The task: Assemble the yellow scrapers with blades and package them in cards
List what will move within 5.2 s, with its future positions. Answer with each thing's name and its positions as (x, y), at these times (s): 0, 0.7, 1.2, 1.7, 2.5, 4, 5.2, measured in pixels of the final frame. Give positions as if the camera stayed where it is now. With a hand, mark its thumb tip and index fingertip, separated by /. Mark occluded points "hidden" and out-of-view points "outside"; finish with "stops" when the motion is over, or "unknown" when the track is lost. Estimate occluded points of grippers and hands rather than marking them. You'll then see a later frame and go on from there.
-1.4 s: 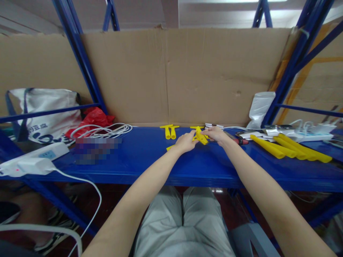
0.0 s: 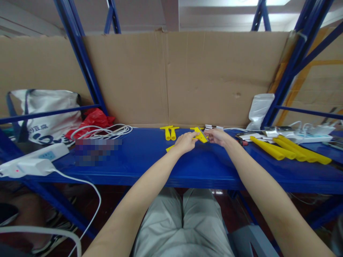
yellow scraper handle with T-shaped head: (188, 141) (191, 146) (191, 146) (191, 146) (190, 145) (187, 142) (181, 140)
yellow scraper clamp plate: (201, 136) (204, 145) (204, 145) (204, 145) (203, 143) (201, 135) (187, 123)
left hand: (196, 140)/(199, 134) (199, 146)/(202, 143) (199, 147)/(202, 143) (200, 147)/(202, 143) (198, 144)/(201, 140) (197, 140)/(197, 131) (189, 132)/(188, 130)
right hand: (203, 132)/(205, 134) (222, 136)/(220, 134) (223, 135)/(221, 135) (220, 137)/(220, 137) (206, 133)/(206, 134) (200, 135)/(199, 137) unknown

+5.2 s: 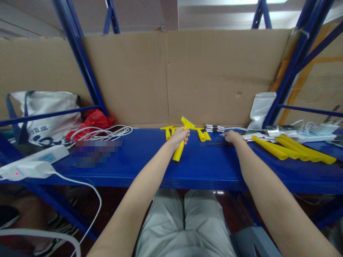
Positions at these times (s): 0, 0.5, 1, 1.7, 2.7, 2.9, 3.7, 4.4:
yellow scraper handle with T-shaped head: (182, 140) (184, 146) (184, 146) (185, 145) stops
yellow scraper clamp plate: (188, 124) (193, 131) (193, 131) (193, 130) (194, 129) stops
thin metal scraper blade: hidden hidden hidden (199, 130) (195, 126) (195, 126) (195, 124) (196, 123)
left hand: (189, 132)/(189, 130) (193, 139)/(192, 136) (195, 139)/(193, 137) (194, 138)/(194, 136) (196, 137)/(195, 135) stops

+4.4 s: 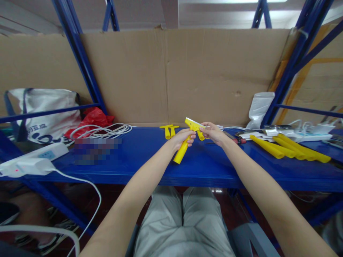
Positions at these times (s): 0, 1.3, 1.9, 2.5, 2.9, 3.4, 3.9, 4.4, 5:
thin metal scraper blade: (195, 122) (188, 122) hidden hidden hidden hidden hidden hidden hidden
red and black screwdriver: (235, 141) hidden (215, 127) (219, 127) (217, 123) stops
left hand: (196, 133)/(195, 132) (192, 132)/(188, 130) (188, 134)/(186, 133) (189, 135)/(186, 133) stops

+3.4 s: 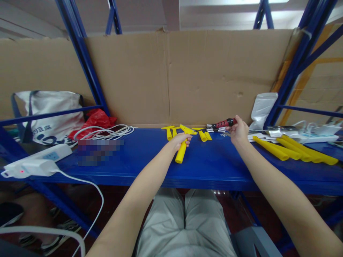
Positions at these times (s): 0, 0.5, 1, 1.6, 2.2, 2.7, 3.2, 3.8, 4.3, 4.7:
red and black screwdriver: (221, 125) (222, 124) (222, 124) (221, 125) (221, 125) (221, 124) (212, 124) stops
left hand: (192, 137)/(189, 134) (193, 138)/(191, 136) (192, 137)/(189, 135) (193, 137)/(189, 135) (194, 138)/(190, 135) (193, 139)/(190, 135) (188, 136)/(186, 134) (186, 134)/(185, 132) stops
right hand: (236, 114)/(238, 121) (238, 114)/(239, 122) (237, 113)/(240, 122) (237, 113)/(240, 122) (238, 113)/(240, 122) (236, 111)/(239, 119) (225, 115)/(225, 117) (226, 116)/(226, 120) (225, 115)/(225, 120) (226, 115)/(223, 117)

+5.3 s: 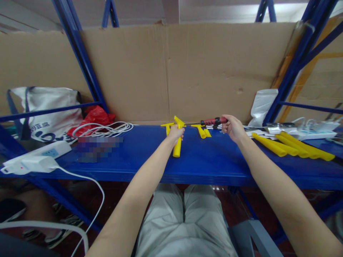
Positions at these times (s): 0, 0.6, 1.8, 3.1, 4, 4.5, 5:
right hand: (223, 114)/(223, 116) (222, 113)/(223, 118) (225, 113)/(221, 115) (225, 110)/(225, 118) (222, 113)/(221, 118) (221, 115)/(220, 123) (217, 117)/(222, 128)

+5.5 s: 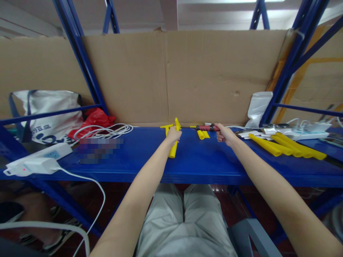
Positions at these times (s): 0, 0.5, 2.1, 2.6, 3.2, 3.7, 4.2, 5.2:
yellow scraper handle with T-shaped head: (175, 140) (175, 139) (178, 141) (179, 141) (180, 139) stops
red and black screwdriver: (204, 128) (208, 128) (212, 142) stops
thin pale blade guard strip: hidden hidden hidden (222, 132) (220, 130) (198, 129) stops
left hand: (181, 133)/(182, 130) (181, 131)/(182, 129) (183, 140)/(190, 133) (185, 141)/(191, 134) (186, 138)/(192, 132) (189, 137)/(195, 130) (188, 137)/(196, 131) (187, 135)/(192, 129)

